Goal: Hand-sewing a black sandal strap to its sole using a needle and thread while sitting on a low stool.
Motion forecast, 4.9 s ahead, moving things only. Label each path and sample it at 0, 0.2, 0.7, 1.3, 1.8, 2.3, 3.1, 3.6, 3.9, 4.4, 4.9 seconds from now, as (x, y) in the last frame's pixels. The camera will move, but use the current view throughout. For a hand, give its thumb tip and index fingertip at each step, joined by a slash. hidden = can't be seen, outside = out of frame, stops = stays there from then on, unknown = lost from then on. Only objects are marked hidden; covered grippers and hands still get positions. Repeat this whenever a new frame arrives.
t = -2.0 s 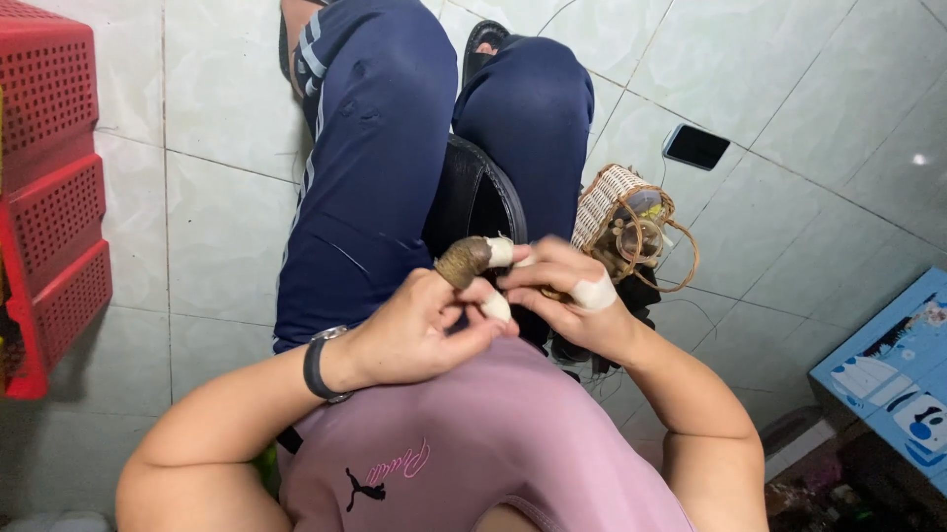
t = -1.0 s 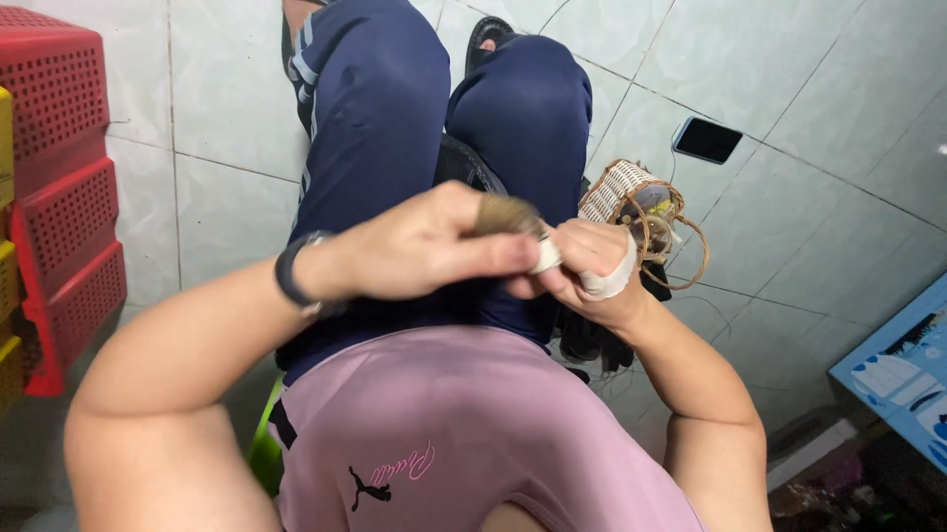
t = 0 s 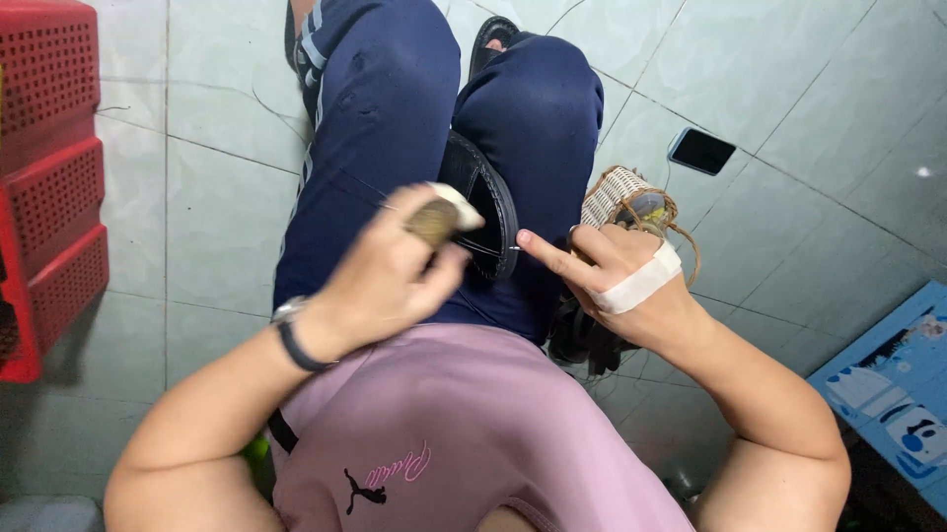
black slide sandal: (481, 199) (483, 194) (478, 193) (449, 191) (434, 202) (455, 210) (454, 221) (455, 209) (448, 208) (462, 270) (458, 254)
wooden-handled sewing awl: (568, 245) (568, 251) (533, 251) (550, 256) (539, 285) (544, 290) (552, 298) (516, 281) (546, 288) (525, 321) (529, 317)
black sewing thread: (370, 199) (378, 202) (361, 203) (335, 202) (333, 229) (299, 251) (299, 251) (299, 251) (299, 251) (338, 264) (369, 275)
left hand: (463, 247)/(469, 222) (504, 264)/(490, 220) (500, 264)/(459, 244) (480, 260)/(482, 255) (454, 250)/(452, 258) (490, 312)/(497, 261) (494, 309)/(493, 286) (489, 303)/(484, 271) (489, 311)/(469, 284) (407, 315)/(388, 313) (482, 329)/(467, 303)
right hand: (569, 258)/(526, 236) (578, 263)/(529, 232) (536, 257)/(518, 232) (556, 274)/(543, 246) (540, 294)/(533, 269) (515, 306)/(510, 282) (543, 308)/(544, 275) (507, 264)/(514, 235) (540, 285)/(540, 250) (523, 327)/(507, 311) (524, 327)/(498, 307)

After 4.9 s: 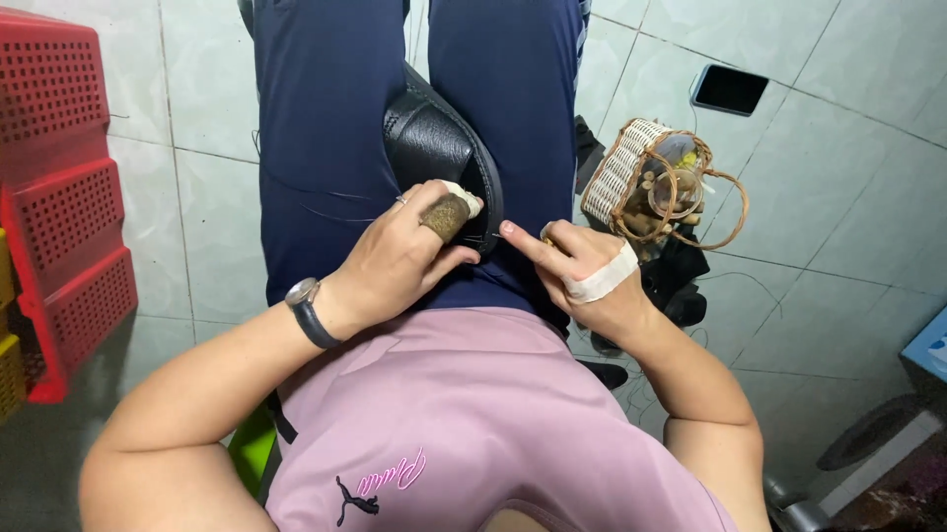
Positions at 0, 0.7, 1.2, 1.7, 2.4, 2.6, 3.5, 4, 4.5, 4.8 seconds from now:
black slide sandal: (447, 163) (440, 157) (458, 155) (461, 158) (451, 159) (447, 156) (439, 144) (426, 162) (439, 153) (442, 162)
wooden-handled sewing awl: (545, 236) (530, 237) (633, 186) (573, 171) (542, 243) (543, 237) (514, 225) (516, 234) (600, 232) (532, 268)
black sewing thread: (348, 198) (334, 195) (535, 248) (525, 255) (455, 229) (343, 192) (338, 190) (337, 238) (518, 229) (468, 255)
left hand: (487, 250)/(466, 224) (489, 254)/(468, 213) (487, 244)/(470, 228) (475, 241)/(461, 232) (406, 215)/(441, 191) (483, 244)/(470, 212) (489, 235)/(463, 207) (469, 279)/(465, 274) (483, 237)/(481, 219) (457, 266)/(467, 195)
right hand: (541, 251)/(505, 228) (531, 254)/(501, 221) (630, 203)/(623, 176) (583, 188)/(574, 154) (540, 256)/(507, 229) (540, 249)/(506, 222) (519, 239)/(491, 213) (516, 246)/(514, 231) (615, 264)/(565, 226) (504, 268)/(492, 262)

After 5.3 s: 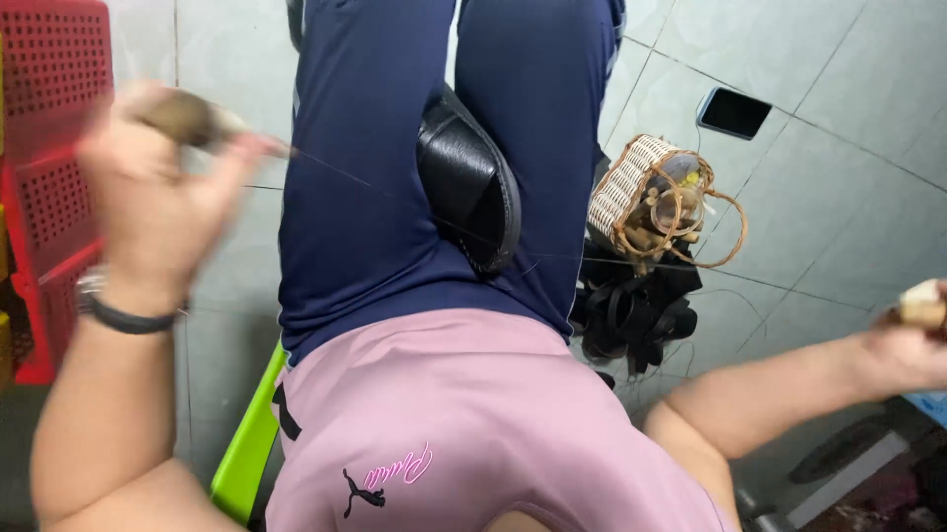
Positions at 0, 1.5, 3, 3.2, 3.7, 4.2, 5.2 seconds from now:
wooden-handled sewing awl: (917, 313) (562, 250) (563, 257) (594, 279) (532, 276) (804, 207) (638, 226)
black sewing thread: (407, 204) (477, 240) (368, 194) (539, 269) (391, 212) (446, 217) (399, 191)
left hand: (298, 157)/(248, 154) (423, 219)/(460, 177) (499, 257)/(495, 239) (514, 256)/(504, 236) (486, 273)/(489, 218) (347, 200)/(313, 93) (431, 232)/(427, 222)
right hand: outside/(922, 294) (559, 258)/(527, 235) (570, 273)/(540, 238) (597, 289)/(570, 253) (501, 279)/(495, 270) (774, 186)/(780, 158) (598, 237)/(591, 216)

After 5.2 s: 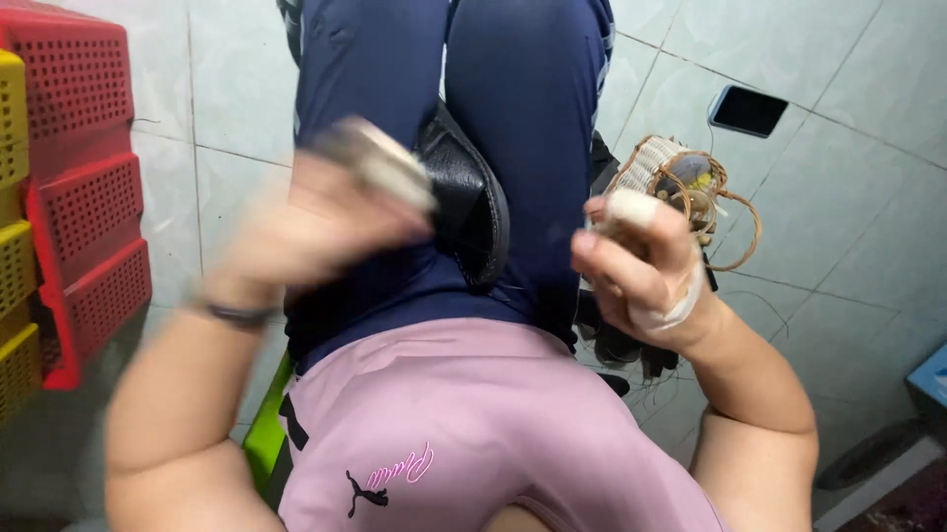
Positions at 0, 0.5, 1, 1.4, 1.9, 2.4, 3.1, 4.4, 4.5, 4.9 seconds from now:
black slide sandal: (468, 199) (457, 182) (453, 177) (438, 175) (453, 174) (461, 192) stops
wooden-handled sewing awl: (621, 239) (555, 244) (524, 256) (525, 247) (621, 259) (518, 273) (591, 258) (628, 214) (606, 217) (605, 210)
black sewing thread: (382, 208) (358, 196) (346, 197) (350, 230) (534, 251) (454, 266) (486, 246) (369, 229) (363, 229) (479, 236)
left hand: (415, 248)/(412, 237) (480, 261)/(465, 224) (495, 261)/(464, 235) (456, 266)/(482, 262) (495, 269)/(495, 234) (471, 296)/(474, 221) (423, 243)/(408, 212) unknown
right hand: (582, 250)/(572, 231) (554, 256)/(513, 238) (532, 268)/(503, 242) (518, 264)/(503, 237) (633, 283)/(576, 237) (488, 278)/(476, 271) (571, 270)/(578, 217) (621, 214)/(614, 187) (599, 221)/(595, 195) (598, 217)/(597, 199)

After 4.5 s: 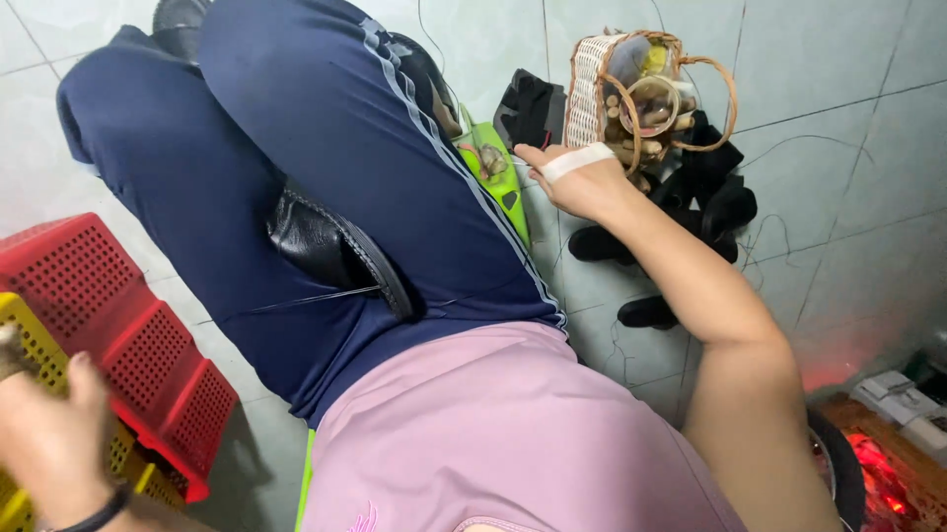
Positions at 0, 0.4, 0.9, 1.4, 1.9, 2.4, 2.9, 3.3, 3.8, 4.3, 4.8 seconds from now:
black slide sandal: (337, 248) (337, 248) (316, 243) (295, 243) (286, 254) (237, 310) (304, 272) (264, 298) (207, 316) stops
wooden-handled sewing awl: (542, 166) (536, 159) (427, 260) (422, 249) (410, 268) (430, 296) (513, 290) (458, 302) (419, 322) (687, 132) (433, 290)
black sewing thread: (311, 299) (336, 295) (244, 343) (233, 322) (240, 330) (240, 331) (445, 313) (411, 316) (375, 334) (314, 318) (391, 325)
left hand: (78, 356)/(13, 332) (263, 300)/(231, 265) (377, 309)/(348, 273) (368, 299)/(341, 275) (376, 310)/(346, 287) (347, 359)/(367, 349) (399, 312)/(393, 307) (364, 338)/(357, 349) (381, 352)/(362, 300) (182, 330)/(147, 295) (306, 301)/(344, 318)
right hand: (534, 175)/(520, 149) (532, 171)/(524, 152) (439, 273)/(389, 264) (434, 265)/(382, 260) (418, 281)/(388, 269) (429, 298)/(406, 283) (534, 311)/(471, 285) (431, 327)/(429, 303) (402, 336)/(396, 330) (660, 121)/(656, 100) (416, 288)/(404, 283)

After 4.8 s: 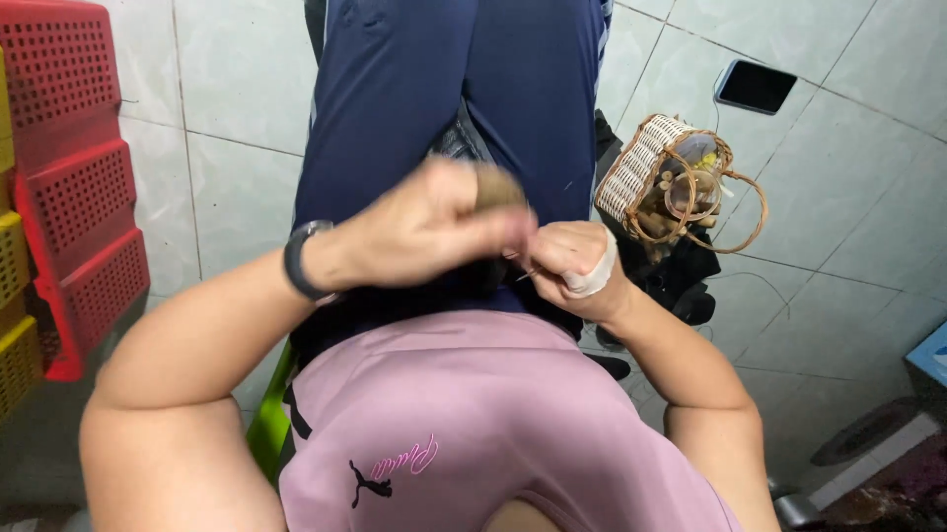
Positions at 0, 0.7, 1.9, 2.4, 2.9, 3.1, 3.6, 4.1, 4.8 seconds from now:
black slide sandal: (468, 151) (468, 151) (424, 193) (431, 197) (450, 192) stops
wooden-handled sewing awl: (542, 263) (559, 257) (530, 254) (524, 260) (549, 281) (534, 283) (917, 257) (547, 259) (571, 249)
black sewing thread: (521, 276) (446, 240) (356, 233) (348, 235) (358, 234) (464, 270) (418, 226) (513, 280) (428, 229)
left hand: (516, 217)/(517, 249) (259, 175)/(227, 174) (477, 293)/(461, 280) (482, 274)/(468, 271) (495, 285)/(476, 266) (464, 299)/(473, 234) (211, 161)/(207, 130) (470, 290)/(458, 298) (350, 198)/(328, 195)
right hand: (524, 254)/(516, 244) (546, 275)/(526, 245) (522, 267)/(521, 250) (511, 272)/(502, 252) (521, 289)/(514, 276) (500, 279)/(489, 281) (895, 247)/(940, 220) (520, 252)/(508, 224) (548, 281)/(533, 251)

